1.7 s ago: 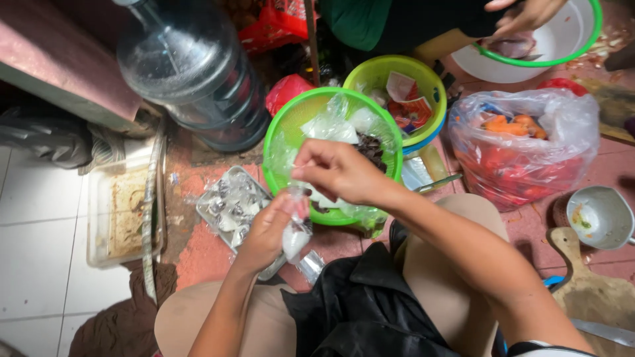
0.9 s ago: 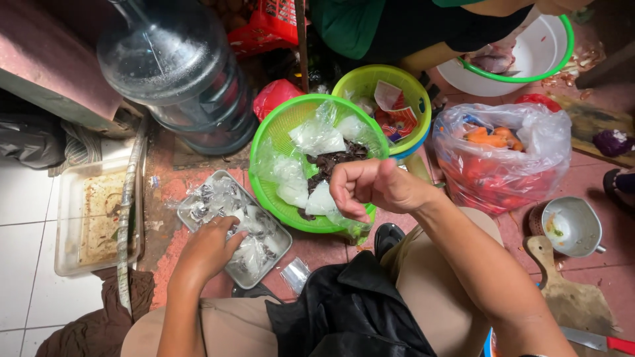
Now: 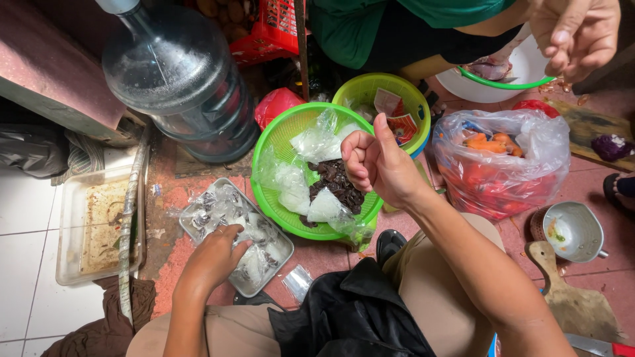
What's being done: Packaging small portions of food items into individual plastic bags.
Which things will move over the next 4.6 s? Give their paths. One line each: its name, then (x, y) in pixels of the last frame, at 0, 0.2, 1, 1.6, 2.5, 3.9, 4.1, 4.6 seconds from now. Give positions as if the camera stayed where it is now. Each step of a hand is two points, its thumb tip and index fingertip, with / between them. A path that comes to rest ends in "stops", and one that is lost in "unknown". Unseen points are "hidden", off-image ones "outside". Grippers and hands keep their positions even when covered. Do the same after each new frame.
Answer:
small clear plastic bag of white and dark food: (325, 207) (325, 207) (323, 202) (322, 170) (323, 165) (316, 178) (313, 173) (307, 175)
left hand: (248, 241)/(239, 228) (248, 241)/(239, 229) (251, 233)/(243, 221) (325, 173)/(313, 168) (316, 172)/(318, 157) (304, 167)/(316, 156) (301, 165)/(312, 154) (298, 166)/(304, 154)
right hand: (384, 115)/(349, 158) (382, 116)/(349, 155) (342, 228)/(343, 212) (318, 164)/(311, 155) (352, 144)/(344, 142) (323, 164)/(317, 156) (330, 154)/(327, 148) (327, 160)/(328, 156)

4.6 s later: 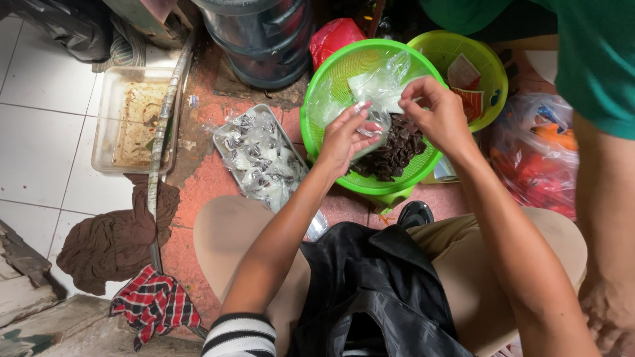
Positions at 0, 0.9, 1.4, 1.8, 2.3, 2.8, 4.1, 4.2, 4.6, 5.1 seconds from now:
small clear plastic bag of white and dark food: (369, 127) (339, 115) (339, 117) (341, 119) (378, 133) (371, 127) (366, 141) (369, 157) (339, 182) (371, 151)
pinch of dark brown food pieces: hidden hidden hidden (385, 159) (385, 119) (402, 106) hidden hidden hidden hidden
left hand: (365, 113)/(372, 104) (312, 88)/(335, 90) (317, 89)/(337, 91) (323, 90)/(344, 95) (356, 105)/(381, 110) (359, 122)/(366, 107) (366, 143)/(372, 86) (380, 175)/(396, 135) (369, 143)/(373, 148) (366, 159)/(371, 156)
right hand: (397, 115)/(399, 111) (389, 160)/(385, 159) (390, 169)/(388, 164) (391, 164)/(384, 161) (396, 116)/(387, 112) (413, 102)/(411, 101) (391, 116)/(380, 107) (389, 121)/(375, 115) (368, 162)/(344, 142) (392, 155)/(389, 167)

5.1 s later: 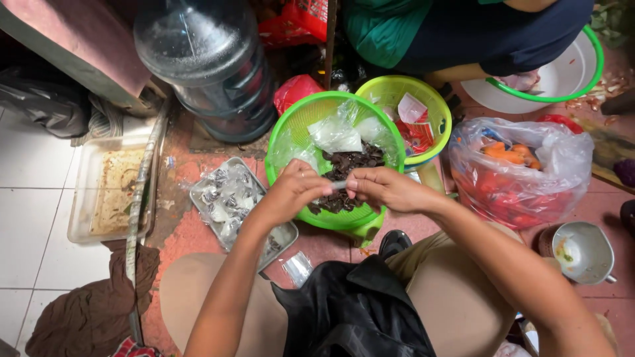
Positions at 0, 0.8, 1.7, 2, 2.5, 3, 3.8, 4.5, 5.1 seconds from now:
small clear plastic bag of white and dark food: (332, 188) (339, 188) (327, 168) (328, 175) (284, 187) (243, 211) hidden hidden hidden
pinch of dark brown food pieces: hidden hidden hidden hidden hidden hidden (321, 204) (326, 201) (325, 163)
left hand: (329, 195)/(333, 193) (331, 167)/(332, 163) (322, 164)/(323, 151) (325, 167)/(323, 163) (272, 159)/(279, 152) (268, 187)/(262, 187) (297, 154)/(295, 154) (295, 172)/(299, 168) (317, 185)/(311, 166)
right hand: (351, 190)/(351, 200) (341, 169)/(344, 166) (331, 166)/(333, 148) (331, 154)/(341, 131) (275, 159)/(280, 153) (336, 172)/(340, 167) (334, 211)/(319, 198) (339, 207)/(330, 203) (329, 172)/(325, 165)

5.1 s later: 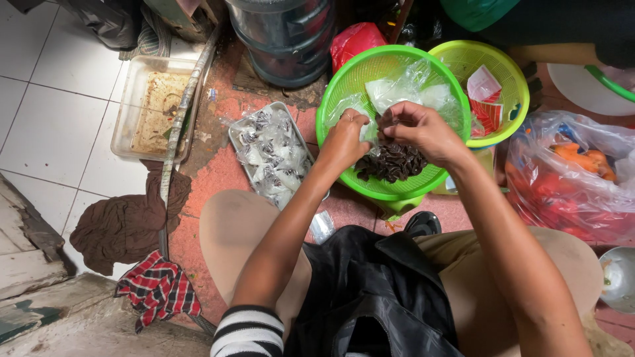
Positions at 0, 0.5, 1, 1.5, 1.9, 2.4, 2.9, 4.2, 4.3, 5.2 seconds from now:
small clear plastic bag of white and dark food: (365, 137) (364, 142) (365, 151) (375, 145) (385, 169) (384, 185) (375, 178) (373, 178) (371, 180) (359, 140)
pinch of dark brown food pieces: (385, 122) (375, 129) (372, 132) hidden hidden hidden hidden hidden hidden hidden
left hand: (368, 145)/(366, 123) (365, 143)/(365, 118) (367, 139)/(372, 113) (359, 111)/(367, 108) (393, 139)/(400, 135) (406, 156)/(409, 155) (383, 157)/(388, 158) (388, 160)/(387, 159) (387, 161)/(386, 161) (360, 138)/(369, 119)
right hand: (388, 132)/(384, 124) (390, 134)/(374, 114) (385, 118)/(387, 104) (381, 125)/(381, 101) (380, 89)/(384, 92) (392, 88)/(398, 92) (395, 153)/(374, 129) (420, 129)/(414, 145) (421, 129)/(417, 134) (500, 125)/(467, 118)

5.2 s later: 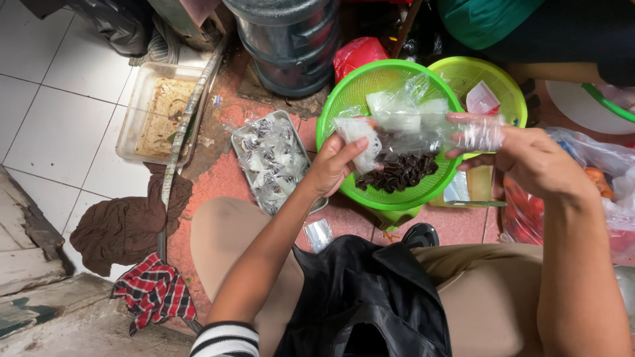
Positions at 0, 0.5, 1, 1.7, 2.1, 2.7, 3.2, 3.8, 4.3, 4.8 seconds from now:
small clear plastic bag of white and dark food: (361, 145) (362, 149) (373, 155) (367, 150) (364, 145) (322, 129) (351, 142) (385, 171) (359, 174) (357, 168)
left hand: (362, 143)/(371, 124) (367, 151)/(373, 130) (374, 158)/(382, 144) (365, 150)/(376, 135) (360, 142)/(373, 131) (305, 118)/(322, 108) (338, 122)/(351, 116) (392, 158)/(405, 158) (354, 173)/(355, 168) (355, 162)/(361, 156)
right hand: (499, 135)/(467, 127) (432, 160)/(416, 148) (405, 153)/(399, 141) (395, 159)/(397, 141) (391, 153)/(389, 136) (422, 145)/(412, 141) (395, 151)/(410, 121) (409, 143)/(425, 131) (364, 195)/(342, 164) (381, 158)/(380, 174)

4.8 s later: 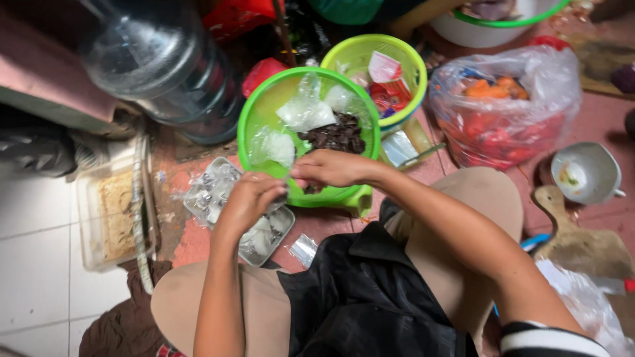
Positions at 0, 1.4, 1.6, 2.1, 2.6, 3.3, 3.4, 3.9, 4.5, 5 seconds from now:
small clear plastic bag of white and dark food: (280, 193) (240, 152) (250, 185) (276, 198) (208, 205) hidden hidden hidden hidden hidden
small clear plastic bag of white food: (306, 112) (306, 112) (306, 112) (306, 112) (306, 112) (290, 173) (288, 180) (301, 177) (314, 161) (284, 154)
left hand: (276, 188)/(279, 180) (237, 156)/(239, 151) (233, 161)/(238, 155) (259, 174)/(273, 181) (227, 201)/(207, 191) (266, 166)/(273, 161) (265, 165)/(273, 162) (270, 169)/(268, 163) (295, 165)/(302, 155) (239, 150)/(258, 136)
right hand: (293, 176)/(302, 188) (250, 145)/(249, 124) (249, 165)/(246, 140) (257, 154)/(256, 146) (337, 100)/(339, 97) (269, 156)/(270, 148) (271, 169)/(272, 160) (291, 146)/(299, 144) (291, 125)/(288, 117) (339, 173)/(344, 163)

